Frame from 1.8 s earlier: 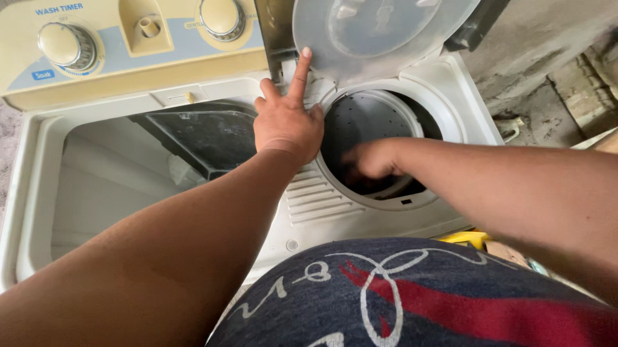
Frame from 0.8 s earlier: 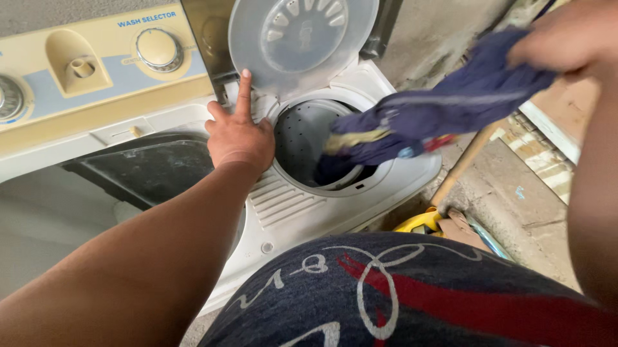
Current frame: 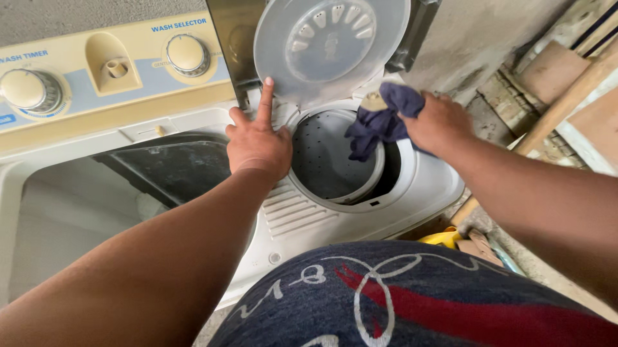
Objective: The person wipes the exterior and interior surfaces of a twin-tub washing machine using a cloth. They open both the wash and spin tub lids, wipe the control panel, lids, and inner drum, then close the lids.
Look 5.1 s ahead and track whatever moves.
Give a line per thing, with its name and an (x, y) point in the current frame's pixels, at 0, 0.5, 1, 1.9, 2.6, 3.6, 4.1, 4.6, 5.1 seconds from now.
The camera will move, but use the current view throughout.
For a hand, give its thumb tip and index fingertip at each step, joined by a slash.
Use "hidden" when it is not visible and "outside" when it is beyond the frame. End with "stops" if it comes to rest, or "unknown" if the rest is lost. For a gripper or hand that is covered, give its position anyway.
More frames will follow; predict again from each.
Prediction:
navy and yellow cloth: (384, 118) (383, 106) (462, 179) (436, 101) (455, 136) (407, 249) (387, 217) (383, 244) (431, 222)
right hand: (400, 114)/(415, 100) (400, 101)/(407, 95) (476, 169)/(477, 182) (421, 82)/(416, 88) (445, 125)/(441, 122) (414, 225)/(391, 205) (379, 233)/(393, 210) (428, 211)/(412, 208) (461, 182)/(468, 181)

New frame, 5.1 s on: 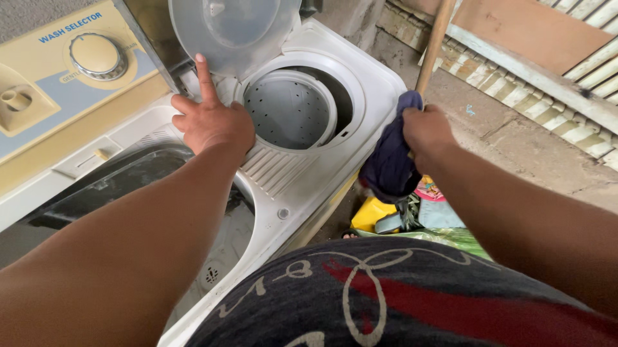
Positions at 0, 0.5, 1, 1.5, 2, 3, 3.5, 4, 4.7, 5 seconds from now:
navy and yellow cloth: (393, 154) (396, 151) (340, 214) (273, 151) (228, 163) (134, 164) (151, 159) (153, 154) (206, 159) (202, 131)
left hand: (235, 107)/(194, 55) (231, 108)/(191, 56) (228, 109)/(184, 55) (203, 113)/(184, 63) (174, 115)/(169, 67) (98, 167)/(66, 157) (131, 145)/(126, 105) (146, 124)/(120, 101) (255, 177)/(249, 162) (198, 107)/(209, 116)
right hand: (406, 108)/(411, 107) (399, 106)/(406, 107) (330, 193)/(340, 174) (276, 176)/(252, 136) (215, 161)/(201, 139) (169, 41)/(177, 35) (164, 37)/(181, 36) (169, 40)/(184, 40) (182, 19)/(197, 31) (188, 24)/(200, 15)

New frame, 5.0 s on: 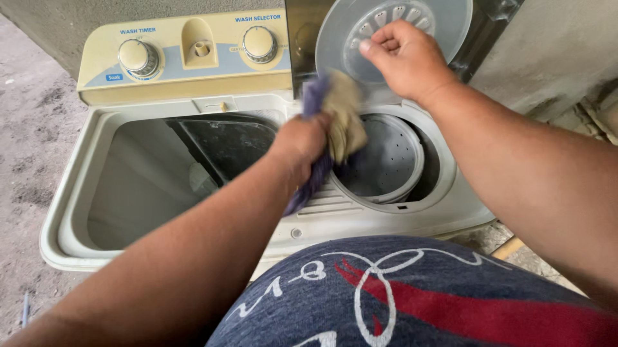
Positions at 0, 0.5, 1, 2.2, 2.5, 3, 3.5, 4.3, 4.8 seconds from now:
navy and yellow cloth: (325, 130) (330, 117) (405, 66) (351, 167) (369, 178) (364, 182) (349, 182) (363, 179) (350, 190)
left hand: (334, 112)/(336, 122) (338, 49)/(354, 59) (302, 102)/(328, 61) (335, 128)/(324, 75) (340, 145)/(324, 76) (339, 136)/(326, 74) stops
right hand: (365, 49)/(377, 45) (357, 83)/(356, 50) (430, 15)/(464, 9) (353, 171)/(347, 164) (407, 170)/(389, 168) (386, 194)/(379, 191) (350, 184)/(346, 181) (384, 193)/(384, 190) (343, 197)/(343, 197)

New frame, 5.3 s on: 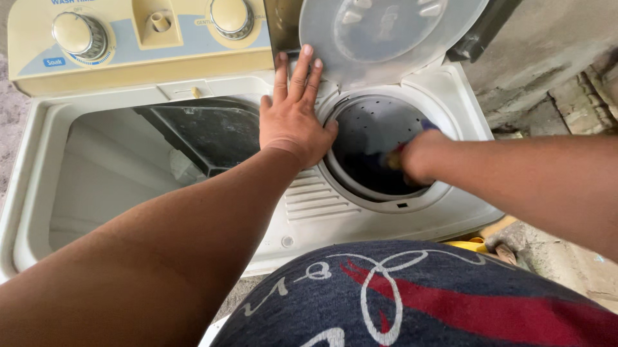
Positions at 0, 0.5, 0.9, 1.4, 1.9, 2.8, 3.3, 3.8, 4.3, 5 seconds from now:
navy and yellow cloth: (388, 162) (373, 190) (374, 178) (342, 178) (367, 188) (350, 150) (350, 187) (355, 160) (361, 148) (420, 137)
left hand: (333, 127)/(317, 59) (333, 131)/(317, 61) (307, 121)/(320, 56) (322, 128)/(320, 58) (317, 126)/(314, 55) (320, 127)/(314, 57) (318, 126)/(314, 57) (323, 127)/(315, 60) (323, 126)/(319, 57) (328, 122)/(316, 58)
right hand: (411, 176)/(409, 170) (387, 209)/(381, 211) (370, 188)/(365, 187) (331, 173)/(328, 167) (362, 194)/(361, 188) (341, 157)/(349, 144) (345, 180)/(347, 181) (356, 167)/(360, 165) (365, 122)/(350, 128) (442, 127)/(437, 95)

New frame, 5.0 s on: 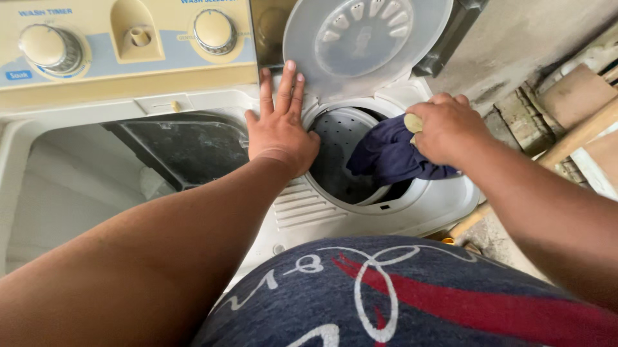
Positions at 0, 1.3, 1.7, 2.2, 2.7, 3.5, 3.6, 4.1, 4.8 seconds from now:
navy and yellow cloth: (396, 149) (366, 143) (379, 155) (368, 153) (393, 155) (394, 158) (386, 155) (385, 156) (378, 145)
right hand: (416, 140)/(410, 110) (378, 101)/(378, 92) (417, 133)/(420, 128) (402, 123)/(404, 116) (430, 129)/(442, 112) (435, 143)/(451, 128) (423, 133)/(437, 115) (426, 141)/(444, 119) (420, 121)/(429, 109)

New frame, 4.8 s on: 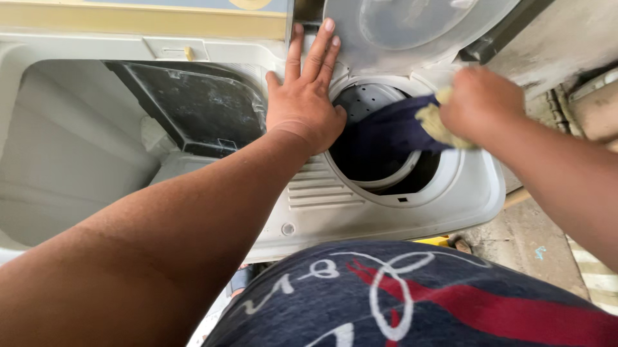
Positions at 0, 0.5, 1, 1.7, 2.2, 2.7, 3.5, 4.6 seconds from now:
navy and yellow cloth: (401, 130) (398, 122) (402, 175) (417, 154) (426, 144) (402, 172) (387, 184) (352, 138)
left hand: (336, 110)/(334, 37) (339, 108)/(335, 31) (340, 110)/(338, 39) (340, 105)/(339, 33) (340, 107)/(337, 40) (342, 104)/(339, 39) (342, 92)/(341, 41) (335, 64)/(340, 34)
right hand: (451, 110)/(464, 98) (441, 86)/(446, 73) (444, 186)/(458, 183) (456, 184)/(452, 175) (474, 120)/(457, 116) (416, 206)/(401, 205) (376, 191)/(375, 182) (327, 95)/(331, 99)

